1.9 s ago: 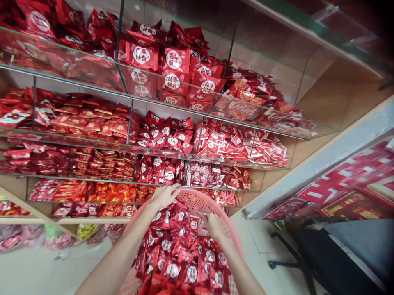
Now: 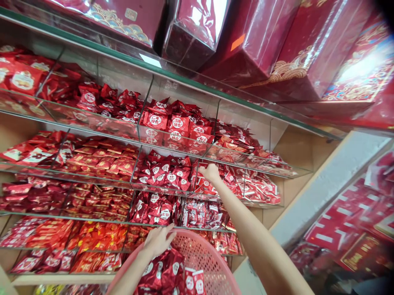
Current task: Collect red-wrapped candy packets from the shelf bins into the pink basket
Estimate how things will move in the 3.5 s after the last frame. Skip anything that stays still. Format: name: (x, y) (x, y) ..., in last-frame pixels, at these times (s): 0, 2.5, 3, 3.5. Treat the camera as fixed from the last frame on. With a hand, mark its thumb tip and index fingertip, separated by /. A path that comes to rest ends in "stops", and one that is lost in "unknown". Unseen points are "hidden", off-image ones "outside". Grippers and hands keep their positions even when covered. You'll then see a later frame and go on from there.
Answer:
pink plastic basket: (175, 274) outside outside (179, 289)
red and white candy packet: hidden (197, 273) (201, 277) (221, 200)
right hand: (198, 168)/(203, 170) (195, 271)/(194, 264) (200, 276)/(200, 267) (219, 201)/(218, 196)

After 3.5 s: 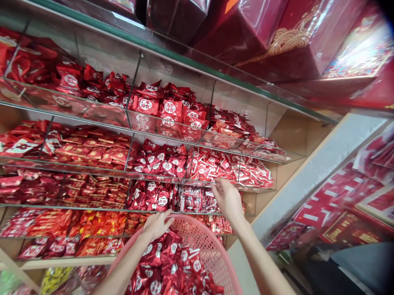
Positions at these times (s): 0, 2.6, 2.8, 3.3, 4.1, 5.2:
pink plastic basket: (177, 265) (176, 262) (176, 264) (176, 266) (174, 281) (175, 275)
red and white candy packet: (215, 185) hidden (213, 170) (213, 170) hidden hidden

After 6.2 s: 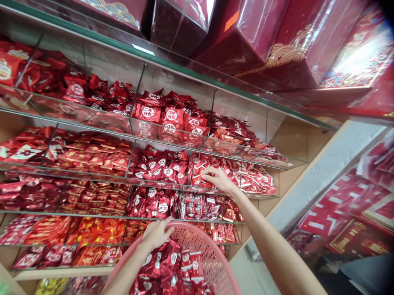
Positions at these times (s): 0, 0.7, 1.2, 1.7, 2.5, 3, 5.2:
pink plastic basket: (175, 270) (173, 264) (173, 265) (173, 266) (174, 272) (174, 274) outside
red and white candy packet: (203, 175) (199, 165) (197, 164) (199, 166) (202, 170) (200, 170) hidden
right hand: (203, 175)/(202, 177) (200, 157)/(200, 159) (193, 157)/(199, 157) unknown

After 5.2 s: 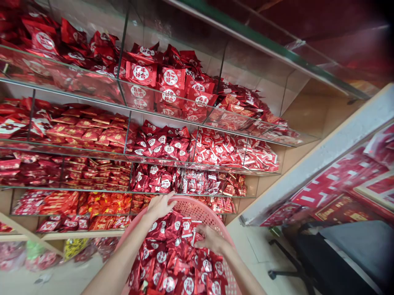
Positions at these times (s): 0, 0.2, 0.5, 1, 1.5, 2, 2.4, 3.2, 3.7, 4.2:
pink plastic basket: (178, 254) (178, 255) (179, 255) (178, 245) (177, 240) stops
red and white candy packet: hidden hidden (198, 223) (208, 192) (227, 154) (227, 153) (222, 154) (221, 152) (220, 151) hidden

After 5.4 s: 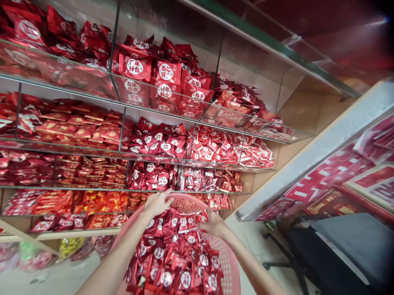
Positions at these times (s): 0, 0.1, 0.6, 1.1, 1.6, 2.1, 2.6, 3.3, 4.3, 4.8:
pink plastic basket: (175, 251) (175, 251) (175, 252) (173, 244) (173, 237) (172, 231) (172, 231) (173, 228) (172, 245) (174, 247)
red and white candy packet: hidden (203, 222) (203, 221) (188, 217) (229, 156) (233, 150) (226, 149) (230, 146) hidden hidden

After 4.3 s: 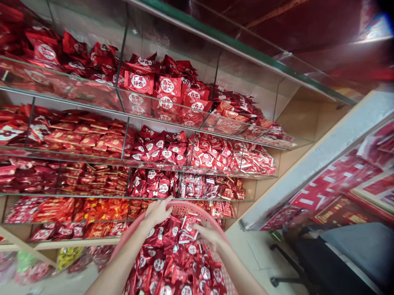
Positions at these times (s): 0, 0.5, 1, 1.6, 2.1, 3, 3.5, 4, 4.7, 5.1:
pink plastic basket: (172, 256) (175, 259) (175, 260) (175, 260) (175, 260) (174, 251) (172, 241) stops
red and white candy packet: hidden (196, 226) (197, 226) (190, 219) (188, 220) (220, 170) (225, 154) (226, 157) (226, 157) (233, 152)

